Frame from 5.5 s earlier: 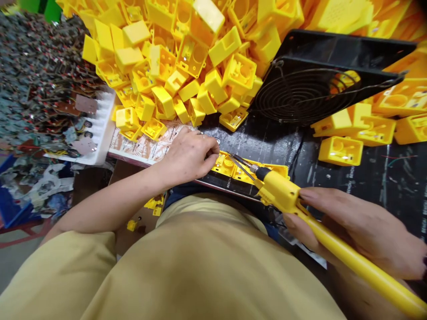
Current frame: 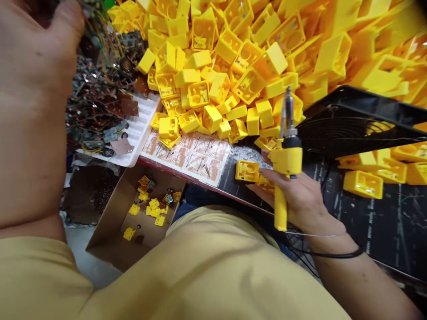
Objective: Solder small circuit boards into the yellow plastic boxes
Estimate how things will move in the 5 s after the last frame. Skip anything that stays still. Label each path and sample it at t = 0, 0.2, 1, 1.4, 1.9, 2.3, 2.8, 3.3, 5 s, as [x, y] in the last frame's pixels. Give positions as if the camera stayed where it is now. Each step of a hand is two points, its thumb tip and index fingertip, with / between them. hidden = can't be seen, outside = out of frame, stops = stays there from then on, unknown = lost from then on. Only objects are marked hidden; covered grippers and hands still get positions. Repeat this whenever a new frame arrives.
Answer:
yellow soldering gun: [287, 161] [266, 156] [297, 173] [303, 170] [285, 175] [293, 179] [356, 187] [381, 230] [316, 217]
yellow plastic box: [247, 171] [247, 171] [264, 184] [269, 181] [262, 190] [260, 191] [254, 181] stops
bunch of small green circuit boards with wires: hidden [152, 28] [245, 127] [224, 143] stops
right hand: [256, 186]/[256, 174] [245, 182]/[246, 170] [266, 193]/[268, 185] [270, 191]/[274, 181] [261, 199]/[263, 189] [266, 201]/[264, 192] [300, 212]/[313, 204] [416, 239]/[397, 206] [336, 239]/[337, 216]

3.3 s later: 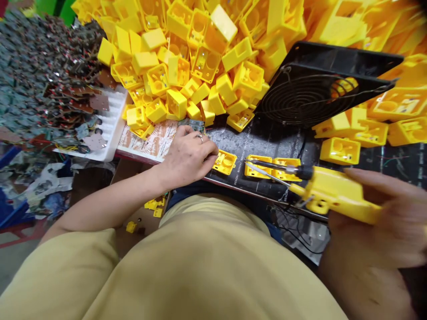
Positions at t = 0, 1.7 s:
yellow soldering gun: [332, 191] [275, 188]
right hand: [362, 195]/[345, 166] [292, 206]/[294, 184]

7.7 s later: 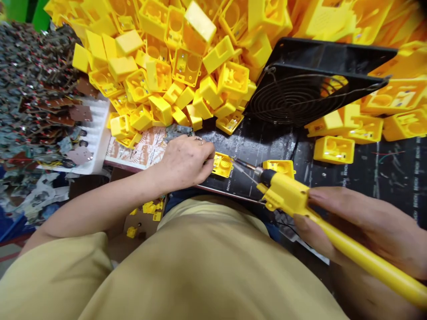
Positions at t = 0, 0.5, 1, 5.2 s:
yellow soldering gun: [286, 194] [259, 191] [280, 191] hidden
left hand: [209, 158]/[206, 159] [209, 158]/[205, 159] [208, 159]/[205, 159] [214, 167]/[210, 169]
right hand: [289, 216]/[297, 200] [262, 210]/[275, 212] [288, 210]/[290, 213] unknown

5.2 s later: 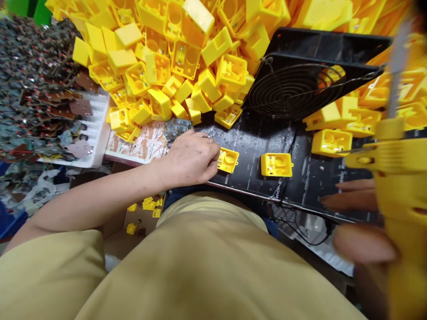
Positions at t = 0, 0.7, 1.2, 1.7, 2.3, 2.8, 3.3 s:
yellow soldering gun: hidden [332, 151] [265, 149] [271, 149] [263, 145] [271, 167] [280, 193]
yellow plastic box: [227, 160] [219, 148] [118, 191] hidden hidden hidden hidden
yellow plastic box: [276, 164] [280, 166] [237, 166] [237, 164] [231, 162] stops
small green circuit board with wires: hidden hidden [173, 131] [177, 126] [185, 127] [190, 128] [192, 128]
left hand: [212, 160]/[208, 162] [221, 161]/[227, 120] [112, 193]/[136, 172] [188, 108]/[187, 112] [215, 140]/[218, 143] [216, 154]/[217, 156] [218, 155]/[217, 155]

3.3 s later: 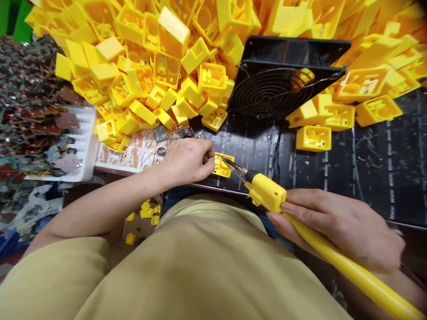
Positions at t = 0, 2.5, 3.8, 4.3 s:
yellow soldering gun: [267, 192] hidden [298, 184] hidden
yellow plastic box: [223, 165] [223, 165] [223, 166] [223, 149]
left hand: [208, 159]/[208, 159] [210, 162]/[205, 165] [210, 161]/[205, 164] [221, 172]/[238, 150]

